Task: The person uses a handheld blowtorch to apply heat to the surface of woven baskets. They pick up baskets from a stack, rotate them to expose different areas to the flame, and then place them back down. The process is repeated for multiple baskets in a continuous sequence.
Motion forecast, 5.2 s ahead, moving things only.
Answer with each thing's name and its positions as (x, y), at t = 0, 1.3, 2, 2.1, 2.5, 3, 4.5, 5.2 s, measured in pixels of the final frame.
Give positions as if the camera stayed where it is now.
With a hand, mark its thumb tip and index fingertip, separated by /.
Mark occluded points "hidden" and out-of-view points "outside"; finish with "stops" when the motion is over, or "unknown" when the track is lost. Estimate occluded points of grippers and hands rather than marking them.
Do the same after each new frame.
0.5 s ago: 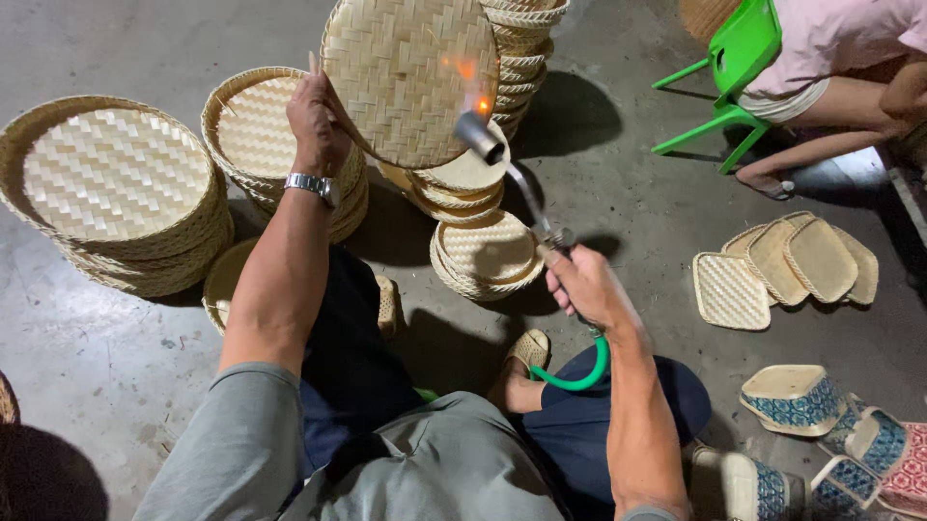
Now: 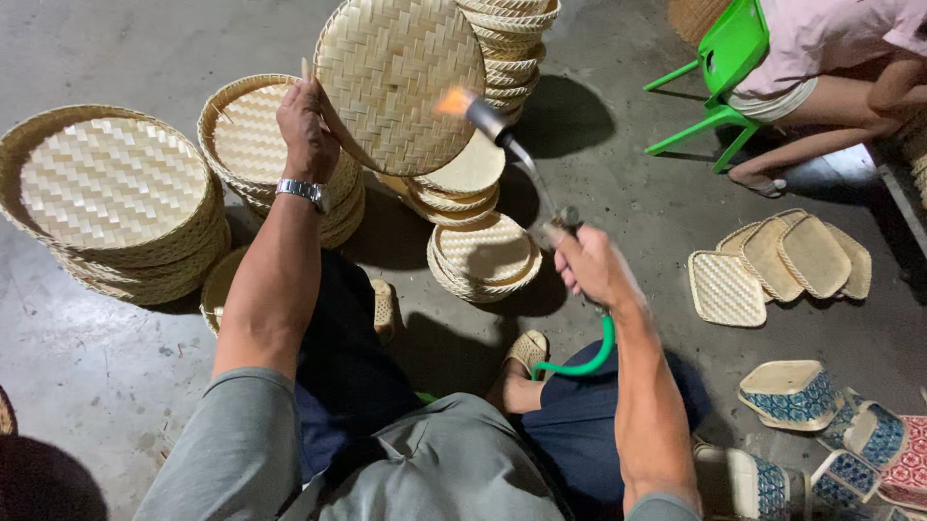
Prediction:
round woven bamboo tray: (400, 82) (391, 77) (421, 110) (424, 112) (429, 124) (414, 98) (407, 137) (417, 99)
blowtorch with green hose: (547, 200) (518, 240) (556, 202) (568, 194) (531, 185) (516, 193) (523, 201) (549, 232)
left hand: (312, 75)/(317, 85) (297, 60)/(307, 86) (345, 86)/(355, 86) (352, 86)/(360, 91) (374, 98)/(386, 100) (373, 91)/(386, 81) (382, 103)/(397, 96) (357, 91)/(369, 77)
right hand: (551, 230)/(561, 262) (529, 268)/(538, 291) (561, 232)/(570, 260) (565, 219)/(572, 247) (536, 213)/(548, 240) (525, 223)/(535, 247) (535, 230)/(548, 255) (556, 256)/(566, 283)

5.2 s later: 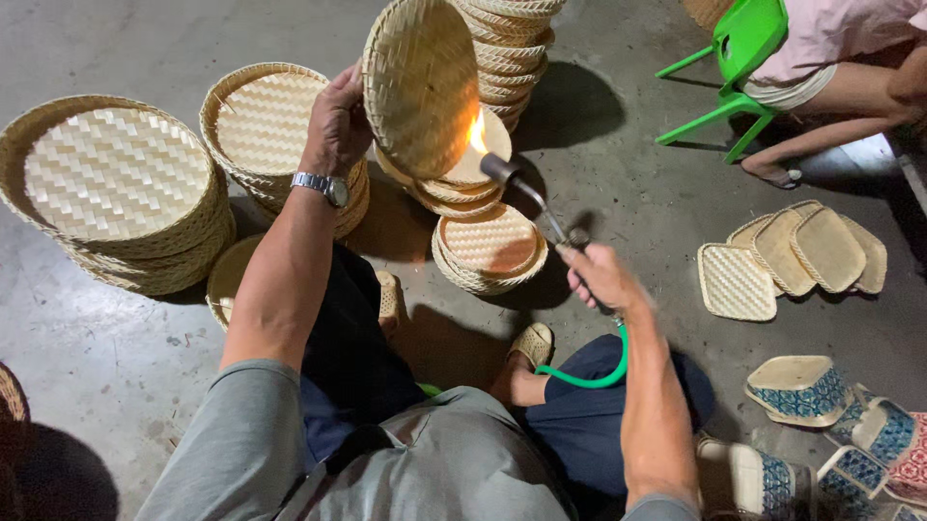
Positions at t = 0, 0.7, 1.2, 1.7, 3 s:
round woven bamboo tray: (422, 87) (337, 64) (54, 244) (265, 314) (269, 289)
blowtorch with green hose: (556, 224) (577, 202) (587, 189) (573, 190) (587, 200)
left hand: (360, 79)/(372, 64) (292, 39)/(295, 26) (166, 300)/(160, 304) (310, 363)/(312, 352) (252, 327)/(235, 330)
right hand: (562, 249)/(573, 276) (580, 232)/(587, 260) (586, 224)/(590, 252) (572, 225)/(577, 246) (585, 231)/(591, 256)

